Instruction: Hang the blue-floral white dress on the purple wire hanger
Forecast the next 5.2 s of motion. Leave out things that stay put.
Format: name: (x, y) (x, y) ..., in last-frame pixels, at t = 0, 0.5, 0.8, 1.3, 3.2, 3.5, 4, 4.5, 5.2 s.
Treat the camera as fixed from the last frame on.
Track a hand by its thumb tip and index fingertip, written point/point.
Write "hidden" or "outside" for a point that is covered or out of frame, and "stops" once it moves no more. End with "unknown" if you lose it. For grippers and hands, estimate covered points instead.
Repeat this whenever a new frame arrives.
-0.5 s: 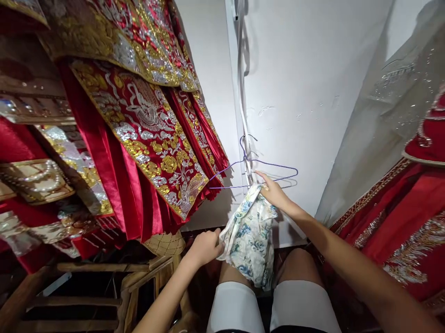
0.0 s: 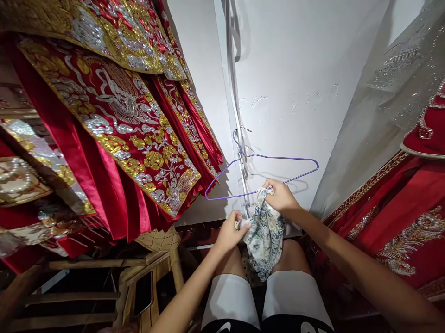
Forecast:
blue-floral white dress: (264, 235) (274, 226) (260, 226) (259, 222) (256, 211) (259, 196) (201, 272) (244, 212) (247, 216)
purple wire hanger: (256, 174) (261, 171) (264, 167) (265, 169) (243, 163) (226, 157) (189, 226) (254, 165) (243, 172)
left hand: (248, 224)/(243, 218) (250, 238)/(249, 239) (214, 225)/(224, 219) (207, 216)/(222, 218) (206, 174)/(217, 176) (211, 172)/(213, 178) (206, 169)/(227, 189) unknown
right hand: (265, 195)/(265, 193) (281, 188)/(279, 187) (286, 184)/(284, 184) (287, 190)/(280, 183) (310, 161)/(296, 162) (305, 132)/(280, 143) (246, 220)/(233, 186) (279, 184)/(284, 164) (264, 240)/(263, 242)

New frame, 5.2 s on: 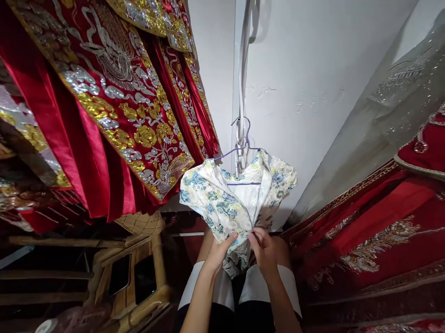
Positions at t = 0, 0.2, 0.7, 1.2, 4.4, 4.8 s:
blue-floral white dress: (236, 208) (233, 207) (233, 208) (237, 200) (254, 252) (237, 218)
left hand: (237, 233)/(231, 218) (233, 233)/(226, 218) (225, 229)/(216, 219) (240, 238)/(242, 234) (238, 250)/(231, 248) (208, 219)/(201, 220)
right hand: (251, 233)/(249, 234) (248, 230)/(247, 234) (248, 229)/(246, 242) (240, 234)/(240, 245) (254, 213)/(261, 226) (264, 183)/(259, 170)

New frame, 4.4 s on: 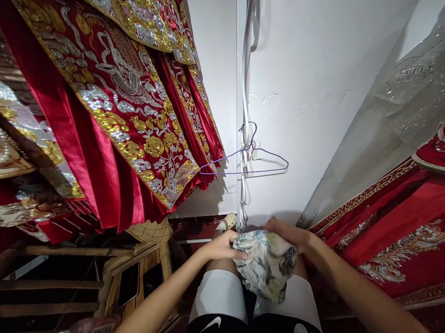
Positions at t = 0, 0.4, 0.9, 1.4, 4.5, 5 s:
blue-floral white dress: (266, 262) (245, 225) (250, 220) (256, 219) (195, 220) (239, 215)
left hand: (248, 260)/(241, 257) (216, 227)/(209, 227) (209, 203)/(205, 206) (212, 186)/(205, 194) unknown
right hand: (264, 220)/(271, 234) (271, 188)/(265, 175) (291, 192)/(280, 183) (295, 197)/(283, 188) (267, 236)/(255, 243) (274, 240)/(265, 242)

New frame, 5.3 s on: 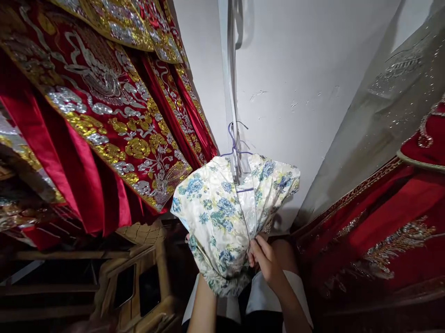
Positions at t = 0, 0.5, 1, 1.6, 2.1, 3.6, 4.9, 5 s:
blue-floral white dress: (229, 215) (230, 212) (239, 204) (237, 205) (236, 212) (255, 253) (243, 217) (245, 217)
purple wire hanger: (238, 168) (238, 168) (238, 168) (238, 168) (238, 168) (238, 168) (247, 171) (247, 171)
right hand: (251, 240)/(253, 253) (238, 243)/(243, 254) (239, 244)/(247, 260) (236, 167)/(238, 182) (236, 175)/(238, 189) (252, 212)/(244, 230) (272, 192)/(263, 191) (275, 190)/(268, 176)

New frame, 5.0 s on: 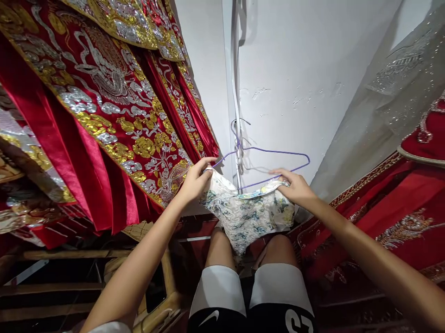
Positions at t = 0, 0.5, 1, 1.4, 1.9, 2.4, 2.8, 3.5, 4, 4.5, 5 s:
blue-floral white dress: (249, 213) (250, 198) (241, 204) (253, 188) (194, 256) (241, 199) (241, 211) (240, 206) (241, 204) (240, 202) (247, 203)
purple wire hanger: (252, 167) (242, 152) (237, 158) (216, 146) (190, 215) (248, 152) (241, 162) stops
left hand: (211, 173)/(217, 164) (206, 165)/(213, 166) (185, 175)/(200, 177) (194, 171)/(194, 167) (224, 190)/(223, 180) (214, 197)/(220, 193) (230, 234)/(228, 224) (240, 239)/(234, 226) (235, 240)/(224, 228) (249, 242)/(250, 248) (240, 191)/(241, 179)
right hand: (277, 186)/(271, 173) (284, 156)/(279, 166) (296, 165)/(274, 171) (319, 139)/(269, 144) (240, 212)/(231, 182) (270, 175)/(275, 157) (279, 211)/(264, 187) (249, 232)/(255, 243) (250, 237)/(248, 246) (251, 180)/(251, 189) (248, 175)/(246, 184)

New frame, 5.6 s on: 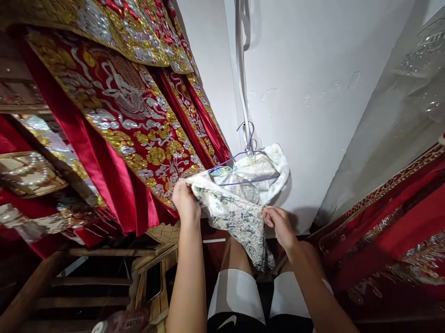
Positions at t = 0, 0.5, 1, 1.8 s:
blue-floral white dress: (240, 203) (272, 219) (274, 247) (251, 227)
left hand: (186, 178)/(189, 184) (235, 222)/(237, 223) (284, 264)/(284, 247) (216, 239)/(216, 235)
right hand: (264, 209)/(264, 219) (278, 253)/(283, 269) (267, 219)/(261, 234) (267, 188)/(260, 188)

